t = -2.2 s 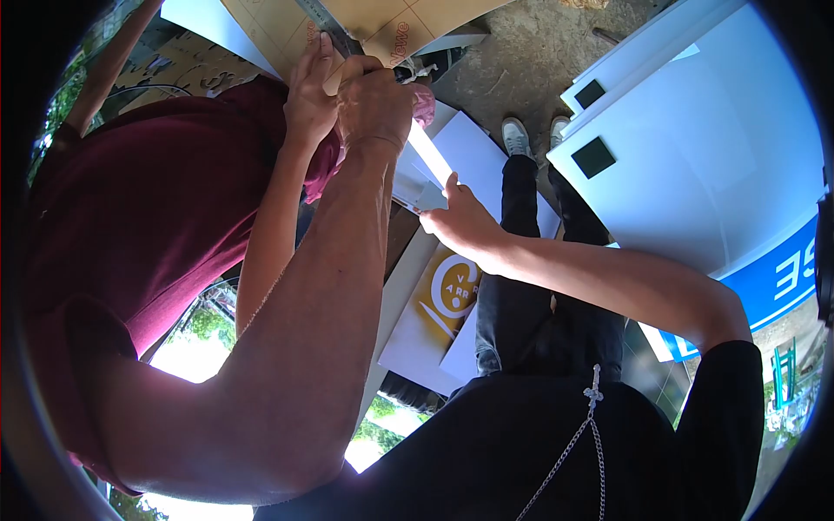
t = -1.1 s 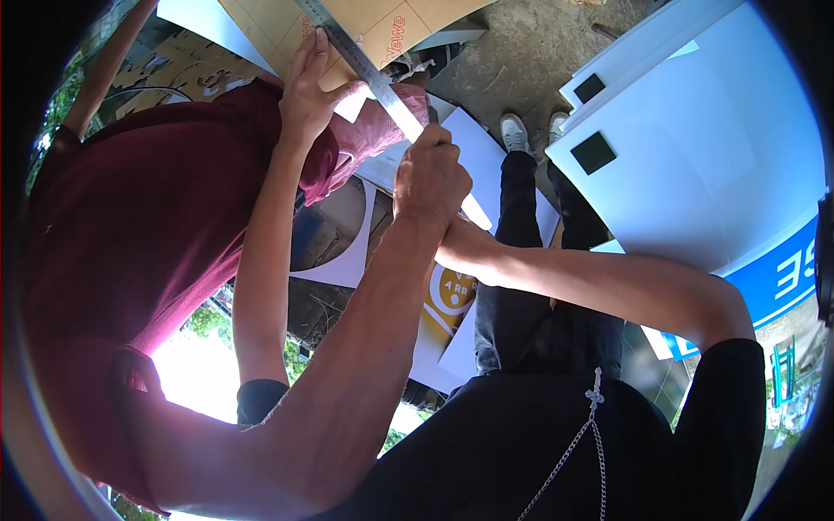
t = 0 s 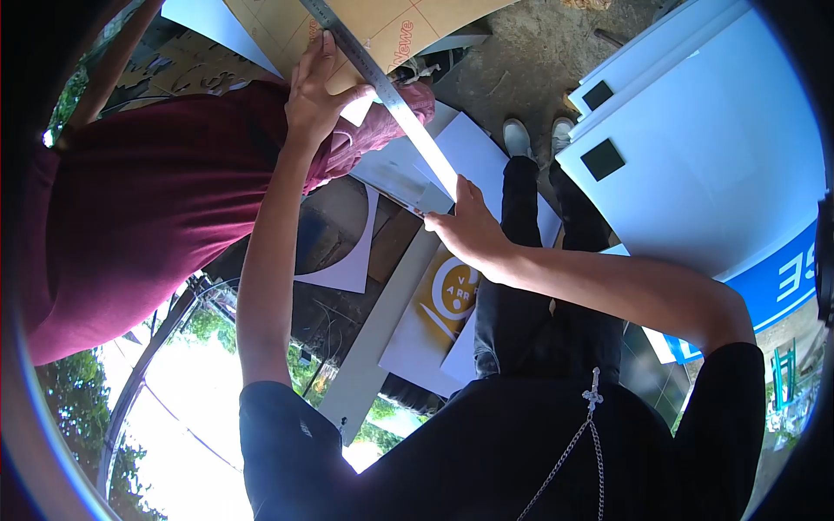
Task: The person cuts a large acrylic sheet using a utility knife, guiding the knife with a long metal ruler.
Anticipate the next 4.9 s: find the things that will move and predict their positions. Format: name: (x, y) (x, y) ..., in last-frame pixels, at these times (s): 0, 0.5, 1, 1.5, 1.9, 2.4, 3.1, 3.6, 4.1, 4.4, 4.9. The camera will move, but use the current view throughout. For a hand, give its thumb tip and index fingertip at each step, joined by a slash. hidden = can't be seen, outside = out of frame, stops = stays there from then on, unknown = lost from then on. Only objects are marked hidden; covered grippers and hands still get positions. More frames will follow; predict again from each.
long metal ruler: (390, 96) (389, 97) (388, 96) (388, 96) (376, 79) (372, 75) (375, 81) (381, 86) (421, 141) (353, 50) (372, 75)

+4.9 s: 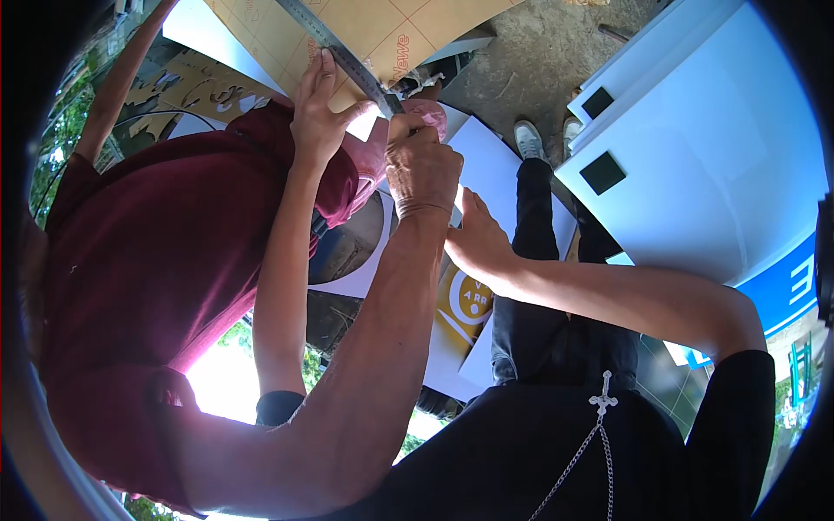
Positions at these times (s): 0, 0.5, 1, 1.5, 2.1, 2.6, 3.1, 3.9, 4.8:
long metal ruler: (374, 91) (381, 99) (355, 68) (382, 100) stops
right hand: (436, 229)/(467, 192) (428, 235)/(470, 192) (431, 235)/(471, 195) (433, 252)/(441, 240) (428, 247)/(439, 247) stops

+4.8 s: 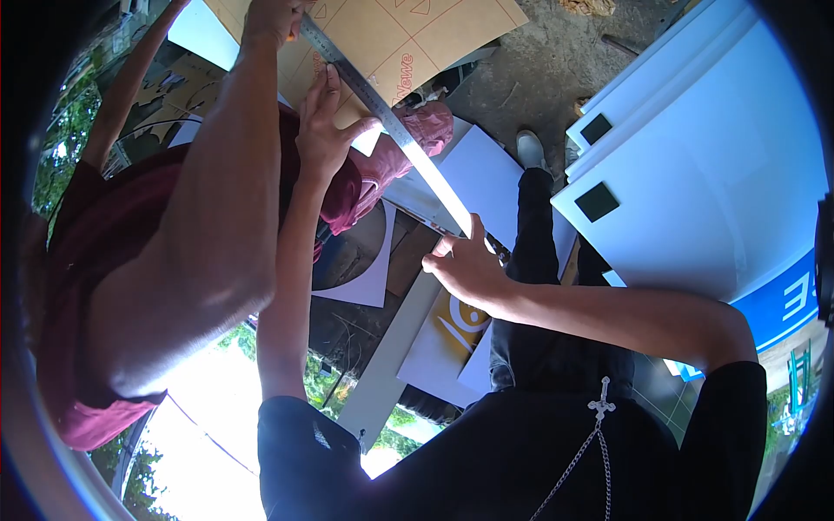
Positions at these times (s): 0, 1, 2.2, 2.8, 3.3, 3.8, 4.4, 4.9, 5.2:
long metal ruler: (388, 120) (377, 106) (387, 118) (380, 109) (374, 103) (375, 103) (378, 106) (377, 106) (396, 129)
left hand: (377, 122)/(332, 65) (380, 103)/(370, 84) (375, 120)/(333, 67) (374, 119)/(330, 66) (374, 119)/(329, 65) (375, 121)/(331, 68) (374, 121)/(329, 67) (366, 100)/(343, 67) (368, 99)/(364, 99)

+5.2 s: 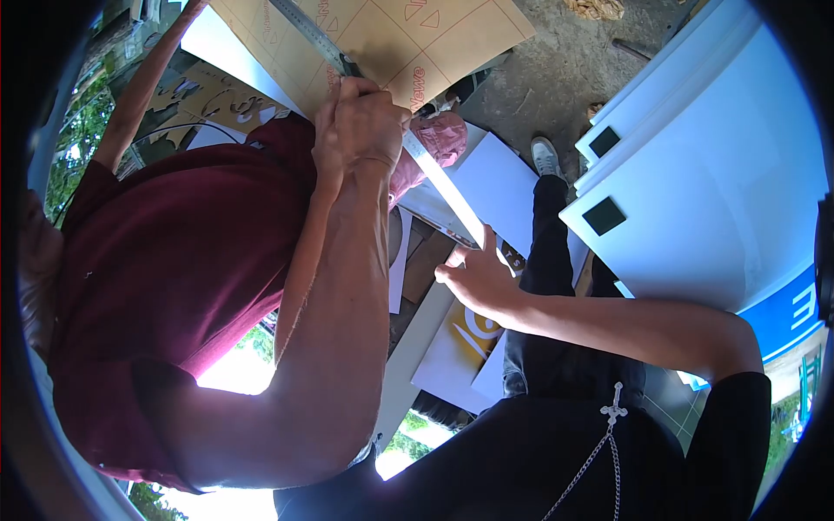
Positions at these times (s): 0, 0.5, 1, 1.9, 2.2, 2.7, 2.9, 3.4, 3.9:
long metal ruler: (413, 145) (378, 104) (392, 120) (393, 120) (396, 123) (455, 192) (410, 131) (437, 189) (427, 200)
left hand: (385, 114)/(381, 114) (381, 127)/(351, 91) (390, 132)/(346, 80) (386, 129)/(351, 85) (390, 130)/(349, 80) (381, 120)/(353, 88) (386, 115)/(349, 72) (384, 132)/(347, 85) (387, 142)/(345, 89)
right hand: (437, 271)/(449, 276) (440, 273)/(454, 280) (445, 280)/(452, 270) (434, 270)/(446, 272) (434, 277)/(444, 268) (446, 269)/(465, 264) (463, 238)/(483, 224) (460, 274)/(471, 228) (443, 286)/(457, 235)

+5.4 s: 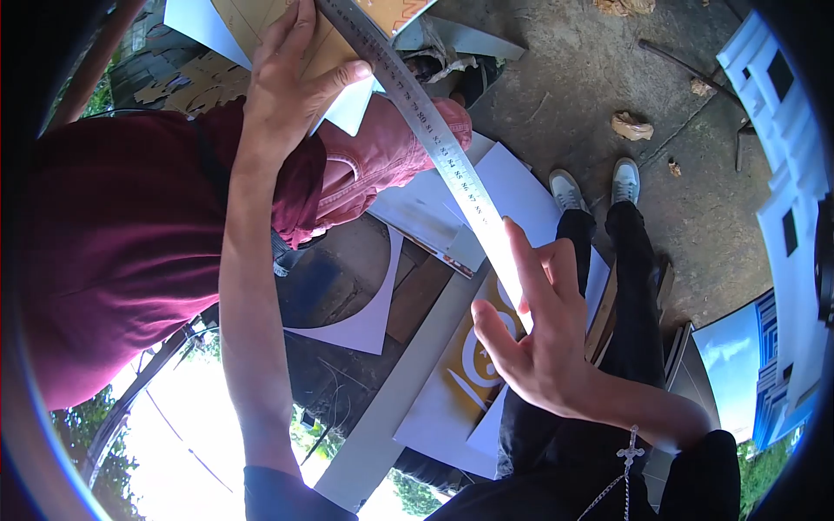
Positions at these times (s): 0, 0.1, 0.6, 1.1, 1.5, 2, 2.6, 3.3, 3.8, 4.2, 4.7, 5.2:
long metal ruler: (437, 141) (437, 127) (430, 70) (427, 69) (422, 74) (400, 40) outside outside outside outside stops
left hand: (362, 68)/(309, 1) (370, 70)/outside (390, 61)/outside (387, 61)/outside (383, 64)/outside (380, 61)/outside (377, 68)/outside stops
right hand: (480, 310)/(512, 223) (489, 306)/(517, 219) (517, 279)/(543, 194) (522, 269)/(542, 187) (519, 252)/(529, 190) (546, 252)/(555, 198) (429, 253)/(439, 155) (499, 120)/(491, 80) (557, 122)/(567, 105) (553, 133)/(564, 120) (553, 132)/(569, 120) (554, 140)/(571, 125)

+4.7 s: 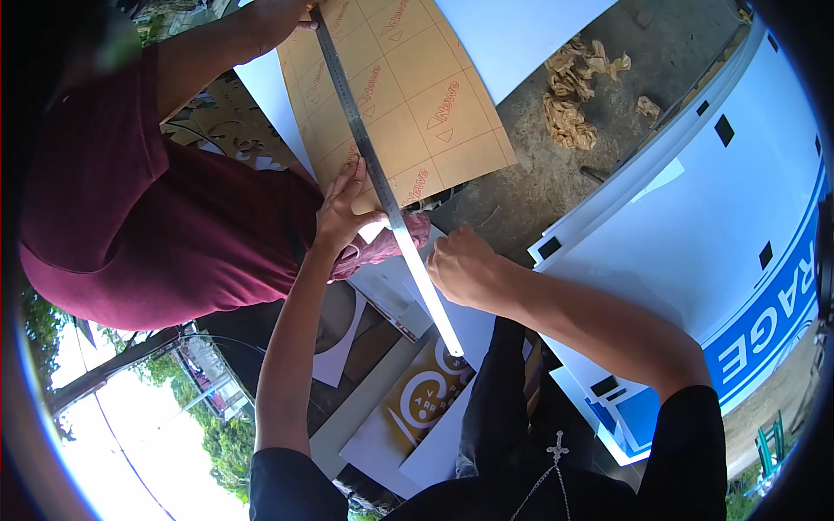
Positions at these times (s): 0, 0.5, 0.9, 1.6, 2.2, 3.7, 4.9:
long metal ruler: (375, 169) (375, 170) (378, 176) (387, 199) (399, 227) (399, 223) (404, 241)
left hand: (382, 219)/(359, 158) (381, 218)/(360, 158) (381, 218)/(360, 159) (381, 216)/(360, 158) (388, 188)/(388, 174) (383, 214)/(364, 159) (385, 209)/(365, 157)
right hand: (445, 276)/(454, 270) (446, 278)/(455, 272) (444, 284)/(453, 277) (448, 313)/(440, 289) (465, 341)/(460, 320) (475, 339)/(464, 316) (456, 339)/(456, 311)

